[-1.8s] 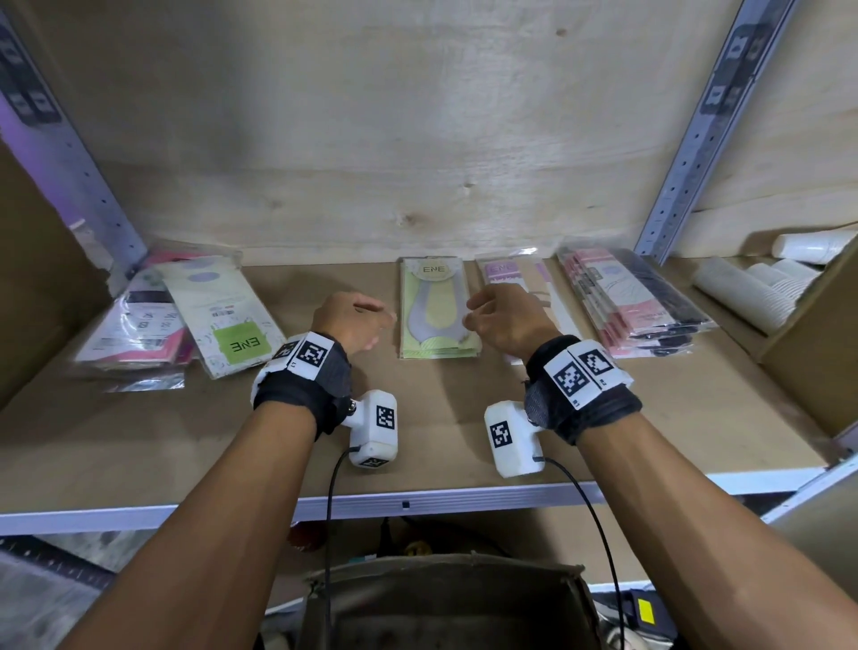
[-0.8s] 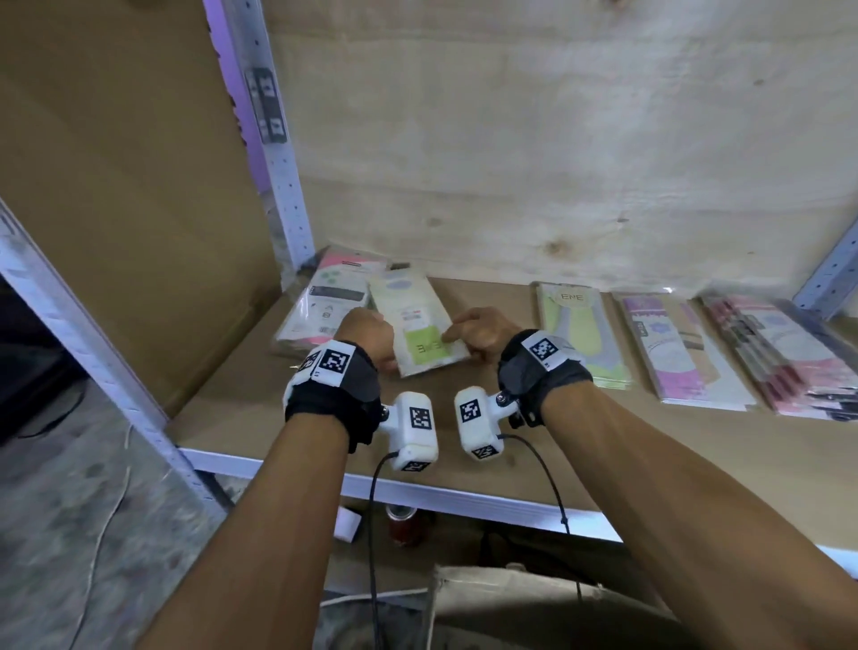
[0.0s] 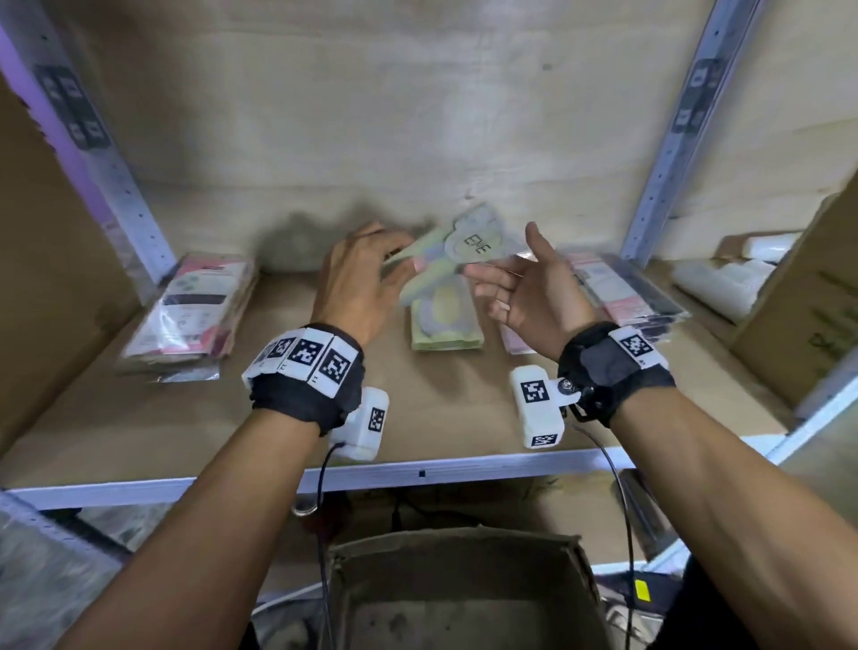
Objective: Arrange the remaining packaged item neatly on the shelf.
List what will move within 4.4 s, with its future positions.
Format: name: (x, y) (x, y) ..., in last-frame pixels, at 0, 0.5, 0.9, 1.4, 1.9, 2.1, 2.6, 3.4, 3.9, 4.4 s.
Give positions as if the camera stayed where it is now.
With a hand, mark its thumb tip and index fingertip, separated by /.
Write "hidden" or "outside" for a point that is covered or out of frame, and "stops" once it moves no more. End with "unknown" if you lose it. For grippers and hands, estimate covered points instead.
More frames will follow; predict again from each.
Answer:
green ENE foot-sock packet: (442, 255) (455, 312) (444, 346) (442, 359) (441, 348) (441, 319) (443, 293) (444, 304) stops
left hand: (421, 257)/(410, 260) (437, 293)/(438, 297) (387, 277)/(386, 295) (378, 293)/(383, 315) (357, 290)/(373, 313) (411, 298)/(414, 314) (427, 335)/(414, 335) (437, 327)/(417, 321) (427, 330)/(414, 318) (421, 333)/(412, 320)
right hand: (523, 226)/(491, 265) (468, 322)/(481, 322) (469, 339)/(467, 322) (478, 351)/(471, 352) (479, 345)/(474, 345) (478, 329)/(473, 321) (467, 332)/(472, 312) (473, 333)/(479, 312) (473, 329)/(471, 308) (473, 329)/(468, 307)

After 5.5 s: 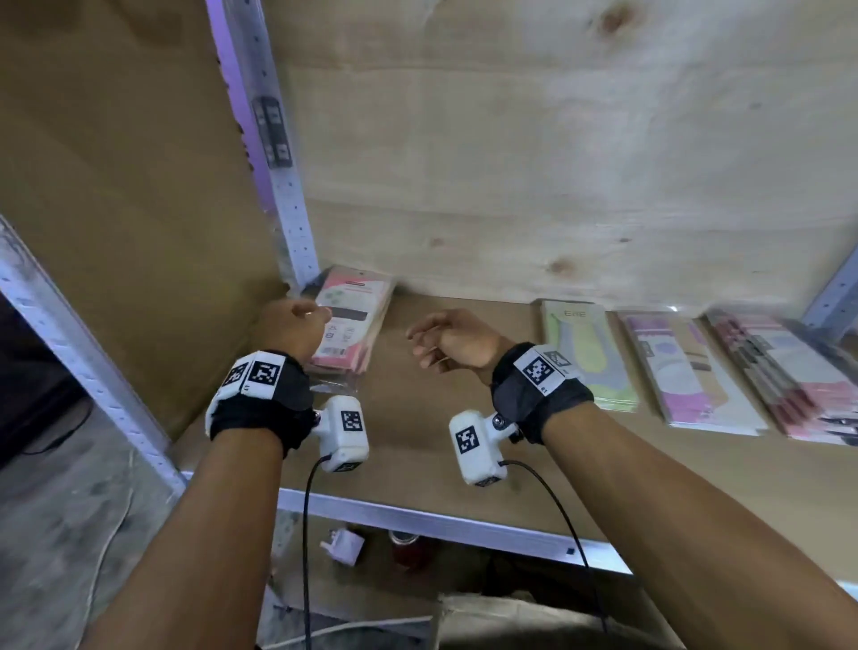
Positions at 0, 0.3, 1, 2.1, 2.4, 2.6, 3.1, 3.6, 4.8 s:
pink ENE beige stocking packet: (349, 316) (341, 318) (442, 321) (625, 383) (613, 398) (609, 398) (606, 397) (608, 391) (593, 340)
left hand: (328, 310)/(327, 310) (322, 329)/(317, 336) (414, 285)/(420, 312) (542, 315)/(540, 315) (516, 326)/(521, 333) (517, 314)/(514, 356) (517, 307)/(519, 354) (516, 307)/(525, 342) (546, 335)/(557, 339)
right hand: (424, 343)/(411, 340) (366, 337)/(362, 334) (480, 353)/(477, 346) (673, 379)/(669, 379) (670, 388)/(659, 385) (658, 387)/(647, 384) (649, 381)/(664, 401) (652, 373)/(663, 392) (621, 357)/(637, 360)

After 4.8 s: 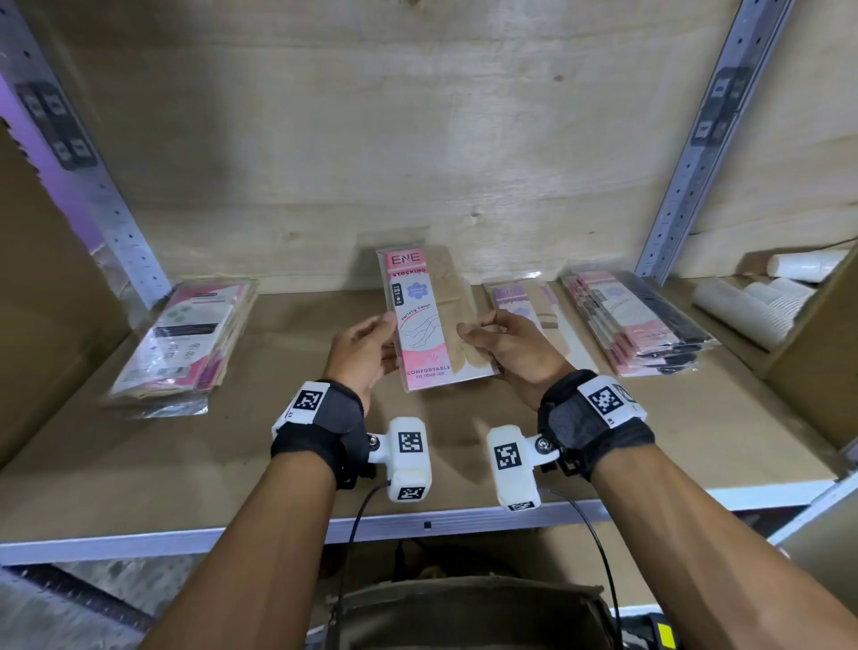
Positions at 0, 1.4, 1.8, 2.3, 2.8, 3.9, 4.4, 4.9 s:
pink ENE beige stocking packet: (434, 316) (345, 335) (342, 335) (338, 324) stops
pink ENE beige stocking packet: (185, 336) (185, 336) (185, 336) (185, 336) (181, 337) (318, 315) (424, 351) (438, 378)
left hand: (392, 317)/(407, 320) (331, 359)/(326, 355) (324, 355)/(325, 354) (173, 332)/(180, 334) (149, 355)/(152, 355) (347, 317)/(349, 323) (417, 336)/(417, 334) (356, 311)/(358, 324)
right hand: (462, 329)/(476, 329) (372, 349)/(383, 336) (371, 348)/(384, 337) (274, 347)/(267, 346) (213, 358)/(214, 351) (385, 361)/(385, 332) (474, 346)/(466, 354) (488, 364)/(479, 363)

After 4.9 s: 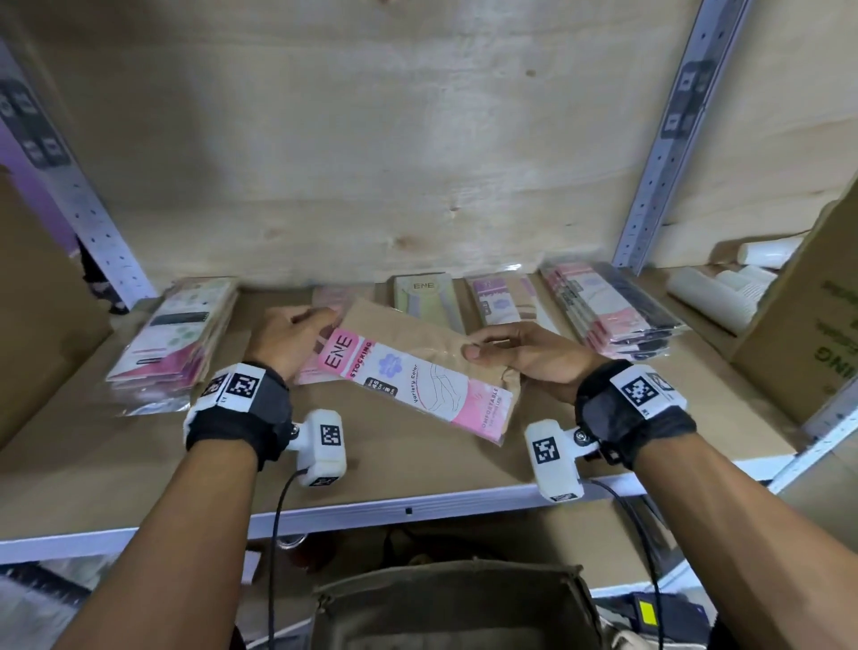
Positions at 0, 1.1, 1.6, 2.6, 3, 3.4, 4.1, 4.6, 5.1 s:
pink ENE beige stocking packet: (418, 369) (396, 357) (379, 321) (368, 317) (383, 324) (384, 323) (329, 310) (326, 326) (329, 325)
left hand: (336, 305)/(339, 317) (242, 297)/(299, 324) (390, 333)/(390, 324) (376, 328)/(383, 323) (390, 340)/(392, 331) (384, 346)/(383, 347) (311, 354)/(313, 345) (312, 366)/(303, 355) (318, 358)/(307, 353)
right hand: (466, 353)/(458, 352) (449, 353)/(442, 350) (427, 321)/(424, 329) (425, 353)/(417, 345) (445, 334)/(433, 346) (418, 357)/(420, 352) (351, 343)/(371, 331) (339, 362)/(361, 330) (343, 357)/(358, 333)

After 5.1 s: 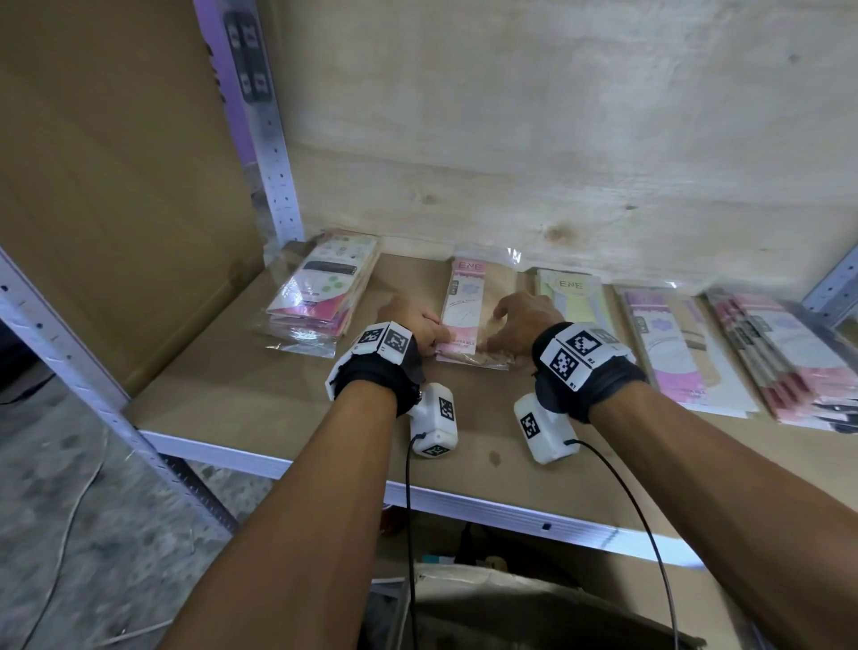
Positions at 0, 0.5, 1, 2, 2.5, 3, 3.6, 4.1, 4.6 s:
pink ENE beige stocking packet: (324, 275) (324, 275) (319, 274) (441, 267) (565, 354) (568, 395) (589, 390) (588, 377) (585, 373)
left hand: (457, 339)/(449, 331) (325, 274)/(318, 275) (302, 298)/(292, 280) (436, 243)/(417, 252) (546, 307)/(540, 303) (505, 272)/(499, 290) (514, 274)/(497, 327) (516, 269)/(527, 285) (487, 260)/(515, 290)
right hand: (484, 343)/(499, 322) (420, 308)/(422, 308) (341, 304)/(342, 307) (553, 198)/(519, 232) (592, 374)/(571, 362) (620, 399)/(604, 383) (647, 377)/(634, 393) (652, 365)/(653, 392) (650, 362)/(638, 375)

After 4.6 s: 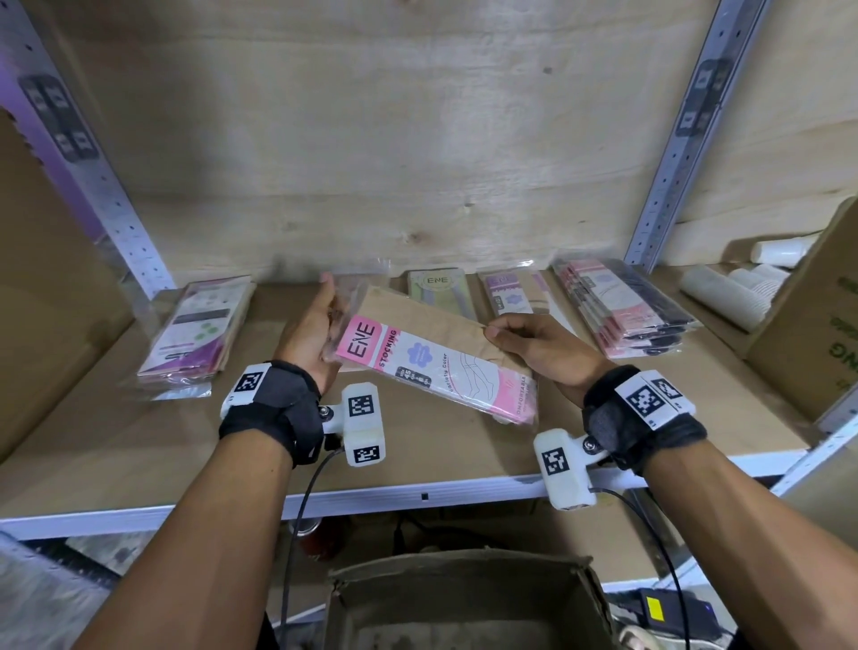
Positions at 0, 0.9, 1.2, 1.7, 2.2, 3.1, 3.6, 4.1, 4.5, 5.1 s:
pink ENE beige stocking packet: (436, 354) (441, 311) (409, 297) (350, 305) (350, 313) (332, 300) stops
purple ENE stocking packet: (197, 326) (197, 326) (197, 326) (197, 326) (197, 326) (197, 326) (214, 330) (252, 287) (351, 279) (448, 342)
left hand: (327, 273)/(361, 294) (429, 350)/(425, 340) (391, 338)/(383, 323) (327, 338)/(321, 324) (333, 342)/(327, 335) (153, 332)/(154, 334) (150, 376)/(161, 359) (213, 307)/(207, 295) (329, 262)/(322, 266) (421, 305)/(405, 303)
right hand: (485, 332)/(479, 345) (468, 336)/(479, 320) (430, 333)/(444, 314) (369, 329)/(381, 309) (369, 341)/(383, 332) (247, 341)/(236, 331) (222, 354)/(235, 331) (286, 287)/(270, 290) (416, 243)/(393, 274) (461, 331)/(446, 325)

